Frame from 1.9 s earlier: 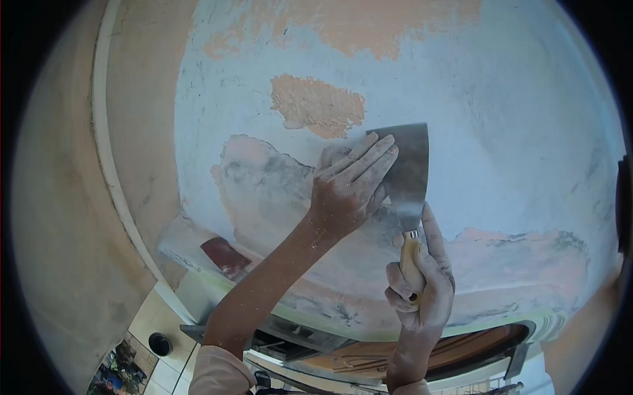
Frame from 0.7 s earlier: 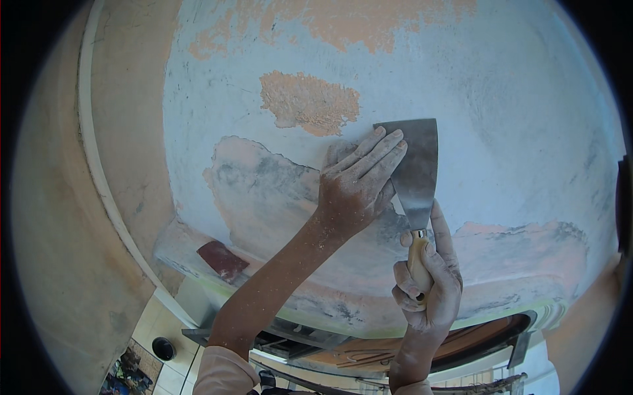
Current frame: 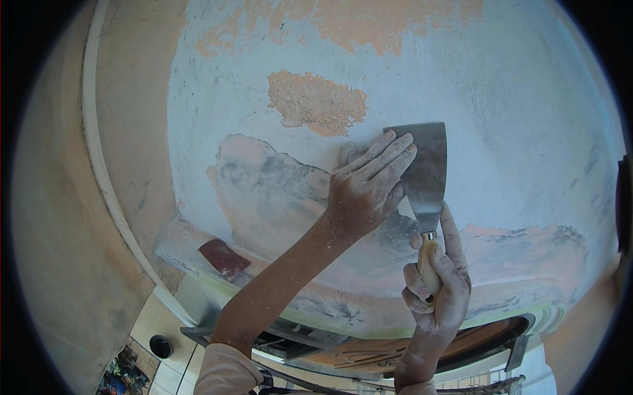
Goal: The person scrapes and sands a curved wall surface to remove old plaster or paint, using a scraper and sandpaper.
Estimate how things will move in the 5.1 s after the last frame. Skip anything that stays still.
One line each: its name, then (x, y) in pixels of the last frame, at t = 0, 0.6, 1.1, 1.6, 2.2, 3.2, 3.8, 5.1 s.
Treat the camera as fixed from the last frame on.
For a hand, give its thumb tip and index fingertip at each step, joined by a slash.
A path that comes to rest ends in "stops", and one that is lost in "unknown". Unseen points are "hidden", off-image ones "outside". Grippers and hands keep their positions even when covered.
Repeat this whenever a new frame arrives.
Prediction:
metal scraper with wooden handle: (426, 202) (427, 211) (429, 208) (430, 208) (419, 190) (408, 207) (403, 194) (402, 193)
left hand: (398, 179)/(412, 149) (398, 188)/(412, 160) (399, 185)/(414, 156) (399, 185)/(415, 158) (386, 163)/(401, 134) (376, 177)/(387, 149) (371, 166)/(385, 138) (371, 168)/(383, 141)
right hand: (437, 249)/(435, 212) (439, 253)/(434, 214) (442, 252)/(438, 214) (445, 251)/(445, 212) (435, 235)/(432, 196) (419, 250)/(418, 208) (414, 238)/(413, 197) (414, 236)/(413, 196)

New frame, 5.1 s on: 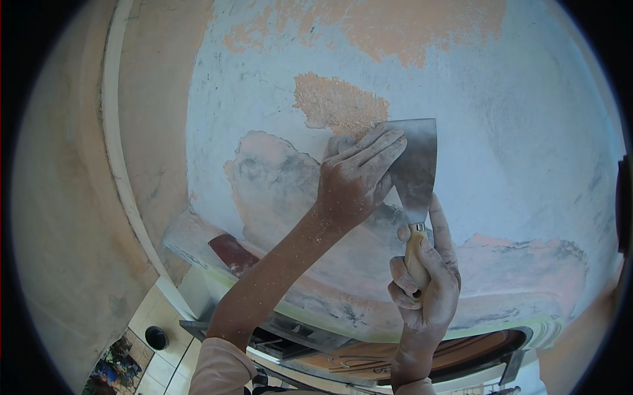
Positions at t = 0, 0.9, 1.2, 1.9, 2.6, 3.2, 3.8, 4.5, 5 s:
metal scraper with wooden handle: (415, 197) (413, 186) (411, 199) (428, 268) (408, 302) (426, 329) (509, 368) stops
left hand: (386, 172)/(400, 147) (385, 158)/(401, 132) (380, 166)/(398, 143) (355, 126)/(324, 65) (337, 281)/(342, 261) (337, 291)/(349, 269) (334, 295)/(352, 266) (337, 290)/(348, 269) (329, 283)/(327, 278)
right hand: (426, 240)/(425, 202) (423, 232)/(424, 194) (421, 238)/(421, 198) (412, 307)/(426, 282) (402, 332)/(423, 315) (411, 352)/(441, 338) (486, 393)/(504, 385) outside/(503, 392) outside/(504, 391)

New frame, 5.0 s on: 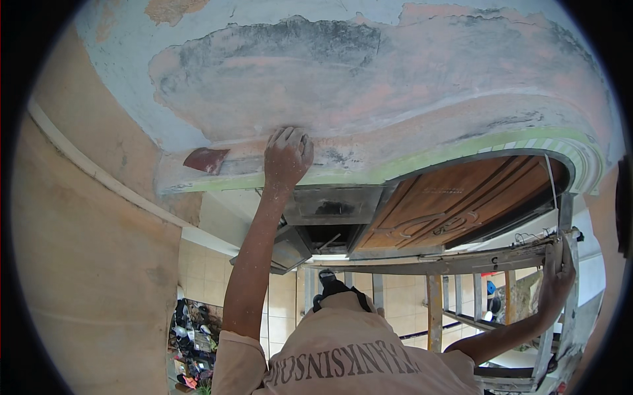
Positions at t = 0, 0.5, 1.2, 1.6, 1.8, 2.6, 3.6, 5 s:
left hand: (305, 138)/(302, 135) (390, 186)/(384, 149) (363, 199)/(350, 157) (340, 205)/(331, 166) (307, 188)/(293, 151) (291, 199)/(275, 163) (292, 163)/(255, 148) (306, 174)/(276, 150)

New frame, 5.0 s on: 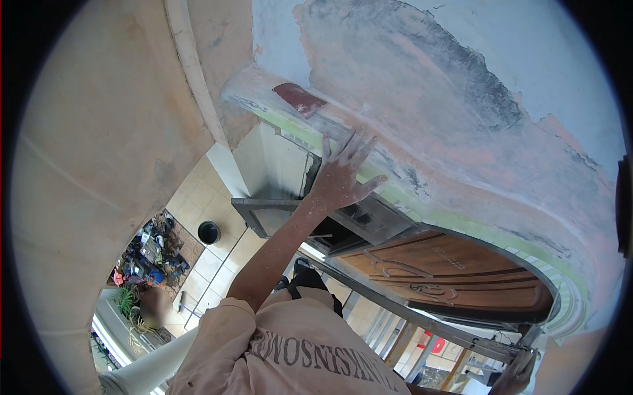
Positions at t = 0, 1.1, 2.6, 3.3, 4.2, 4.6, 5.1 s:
metal scraper with wooden handle: (540, 334) (534, 341) (530, 339) stops
left hand: (377, 175)/(367, 137) (434, 236)/(439, 195) (473, 248)/(495, 206) (472, 252)/(507, 217) (448, 240)/(481, 203) (444, 237)/(480, 203) (421, 232)/(455, 193)
right hand: (522, 350)/(536, 349) (519, 360)/(547, 358) (510, 366)/(541, 364) (508, 364)/(538, 363) stops

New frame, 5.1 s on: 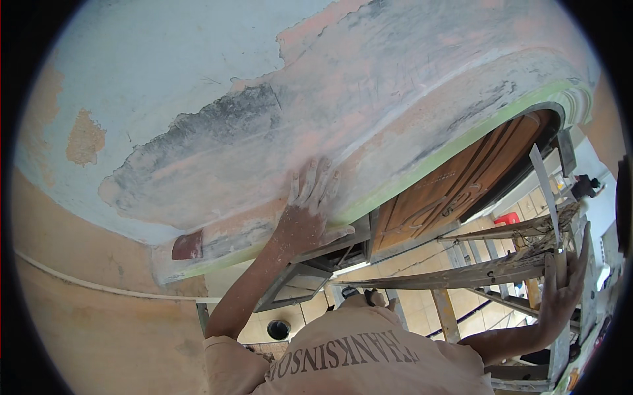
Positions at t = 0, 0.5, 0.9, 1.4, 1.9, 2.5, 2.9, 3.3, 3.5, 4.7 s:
metal scraper with wooden handle: (552, 210) (555, 209) (556, 203) (557, 202) (558, 206) (542, 216) (538, 220) (535, 222) stops
left hand: (353, 235)/(342, 177) (364, 223)/(350, 166) (374, 233)/(360, 174) (360, 241)/(332, 190) (356, 247)/(333, 201) (453, 173)/(447, 107) (469, 173)/(472, 100) (483, 137)/(475, 73) (499, 154)/(504, 93) (518, 118)/(517, 68)
right hand: (552, 261)/(585, 231) (555, 262)/(586, 232) (558, 259)/(588, 229) (558, 258)/(589, 226) (558, 259)/(589, 230) (543, 269)/(579, 231) (543, 274)/(578, 234) (535, 273)/(573, 235) (534, 273)/(572, 235) (528, 269)/(566, 236)

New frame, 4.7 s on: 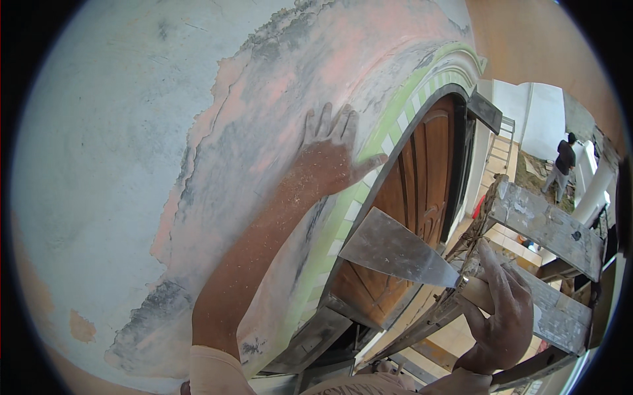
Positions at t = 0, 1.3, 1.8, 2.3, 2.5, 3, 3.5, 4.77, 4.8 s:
metal scraper with wooden handle: (427, 267) (438, 255) (435, 254) (443, 249) (445, 248) (448, 244) (451, 240) stops
left hand: (381, 163)/(357, 113) (341, 235)/(315, 173) (348, 217)/(312, 161) (348, 278)/(319, 214) (333, 270)/(295, 211) (332, 304)/(298, 244) (324, 313)/(293, 256) (333, 289)/(303, 230) (334, 285)/(302, 228)
right hand: (455, 306)/(483, 245) (472, 297)/(488, 237) (473, 295)/(488, 236) (477, 291)/(496, 230) (483, 287)/(500, 228) (485, 283)/(502, 224) (490, 280)/(504, 227) stops

